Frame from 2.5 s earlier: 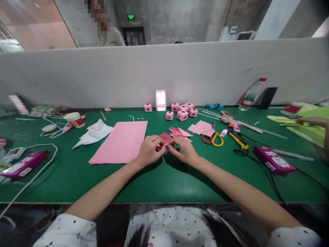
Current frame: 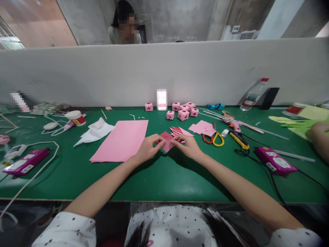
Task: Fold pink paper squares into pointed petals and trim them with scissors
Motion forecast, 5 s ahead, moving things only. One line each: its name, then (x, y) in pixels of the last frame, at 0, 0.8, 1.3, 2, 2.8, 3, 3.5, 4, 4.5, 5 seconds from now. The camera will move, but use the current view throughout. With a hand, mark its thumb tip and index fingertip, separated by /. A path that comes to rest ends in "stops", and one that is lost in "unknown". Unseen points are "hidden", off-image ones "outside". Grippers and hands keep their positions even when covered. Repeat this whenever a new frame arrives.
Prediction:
folded pink paper square: (167, 143) (186, 130) hidden hidden hidden hidden hidden hidden hidden hidden
left hand: (164, 141)/(165, 145) (162, 140)/(162, 140) (163, 144)/(165, 138) (162, 144)/(166, 137) (166, 142)/(165, 137) (168, 145)/(167, 138) (165, 145)/(166, 138) (166, 146)/(168, 140) (169, 146)/(168, 148) (165, 143)/(166, 145)
right hand: (172, 141)/(172, 143) (191, 128)/(191, 131) (179, 136)/(178, 134) (170, 143)/(168, 144) (170, 142)/(169, 144) (168, 144)/(168, 148) (168, 146)/(163, 147) (167, 149)/(166, 147) (171, 142)/(171, 144) (170, 142)/(169, 142)

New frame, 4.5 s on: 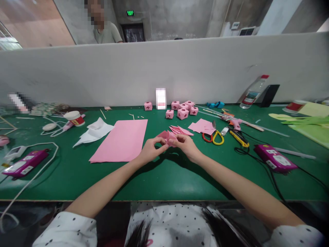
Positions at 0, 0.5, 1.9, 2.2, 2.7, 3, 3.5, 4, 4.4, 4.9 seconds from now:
folded pink paper square: (169, 139) (170, 139) (171, 139) (170, 139) (170, 140) (170, 140) (170, 139) (166, 142) (166, 142) (165, 147)
left hand: (169, 145)/(167, 147) (164, 142)/(166, 145) (165, 141)/(165, 146) (166, 143)/(165, 145) (166, 142)/(164, 144) (166, 143)/(163, 145) (165, 139)/(163, 141) (171, 146)/(167, 146) (171, 145)/(168, 145) (165, 139)/(164, 139)
right hand: (170, 141)/(170, 143) (169, 141)/(169, 142) (169, 142)/(170, 143) (168, 143)/(170, 143) (171, 140)/(174, 144) (171, 140)/(176, 145) (172, 139)/(176, 143) (166, 145)/(168, 149) (166, 145)/(170, 150) (164, 149)/(167, 152)

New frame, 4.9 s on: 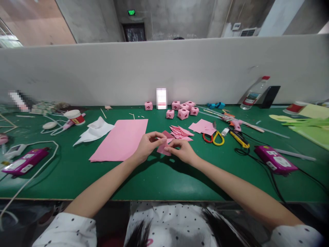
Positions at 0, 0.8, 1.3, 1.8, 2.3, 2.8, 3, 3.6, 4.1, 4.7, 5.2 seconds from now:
left hand: (166, 139)/(165, 139) (166, 142)/(162, 144) (167, 142)/(164, 144) (168, 144)/(163, 146) (158, 132)/(158, 135) (163, 137)/(160, 142) (166, 141)/(164, 141) (168, 143)/(168, 143) stops
right hand: (164, 149)/(167, 152) (163, 152)/(166, 154) (163, 151)/(167, 153) (164, 152)/(167, 153) (164, 152)/(167, 154) (166, 145)/(168, 148) (167, 146)/(169, 149) (170, 143)/(170, 144) stops

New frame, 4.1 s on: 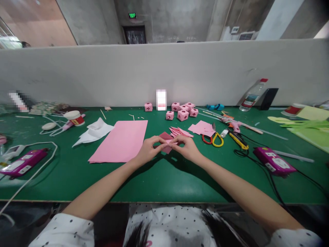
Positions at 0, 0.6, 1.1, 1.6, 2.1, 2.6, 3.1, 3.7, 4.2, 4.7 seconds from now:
folded pink paper square: (167, 145) (166, 145) (166, 146) (165, 146) (166, 145) (167, 144) (167, 143) (168, 143) (169, 141) (183, 126)
left hand: (167, 145)/(167, 145) (167, 145)/(167, 145) (167, 145)/(167, 145) (167, 145)/(166, 146) (167, 146)/(167, 147) (168, 146)/(168, 148) (165, 145)/(165, 147) (159, 143)/(161, 145) (164, 142)/(164, 139) (156, 136)/(155, 139)
right hand: (168, 144)/(169, 145) (169, 143)/(169, 143) (168, 144)/(168, 144) (170, 144)/(166, 144) (169, 146)/(168, 145) (170, 147)/(169, 146) (181, 135)/(181, 136) (175, 140)/(175, 141) (176, 138)/(176, 139) (189, 126)/(190, 126)

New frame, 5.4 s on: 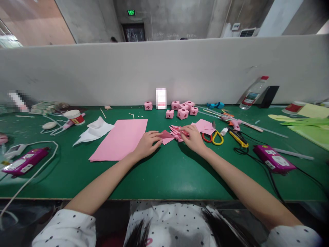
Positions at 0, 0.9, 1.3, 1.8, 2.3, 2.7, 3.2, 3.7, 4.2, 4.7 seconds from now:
folded pink paper square: (166, 137) (161, 132) (159, 136) (165, 138) (164, 141) stops
left hand: (162, 141)/(164, 141) (160, 135)/(156, 126) (160, 135)/(161, 133) (164, 137)/(165, 140) (169, 147)/(169, 142) (169, 148)/(171, 143) (170, 149)/(171, 145) (170, 149)/(170, 145) (169, 148)/(161, 151) (168, 149)/(163, 151)
right hand: (182, 133)/(178, 132) (173, 143)/(166, 131) (170, 146)/(161, 137) (166, 147)/(165, 145) (168, 142)/(167, 139) (168, 142)/(168, 141) (168, 141)/(168, 142) stops

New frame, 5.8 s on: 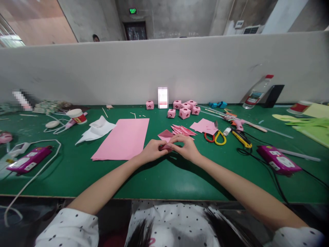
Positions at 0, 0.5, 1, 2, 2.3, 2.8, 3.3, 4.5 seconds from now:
folded pink paper square: (166, 145) (171, 145) (168, 138) (166, 138) (165, 138) (165, 137) (167, 140) (165, 138)
right hand: (168, 145)/(169, 145) (168, 146)/(168, 144) (170, 143)/(171, 141) (171, 141)/(173, 141) (171, 140)/(174, 142) (173, 137)/(173, 140) (172, 144)/(173, 145) (179, 136)/(181, 138)

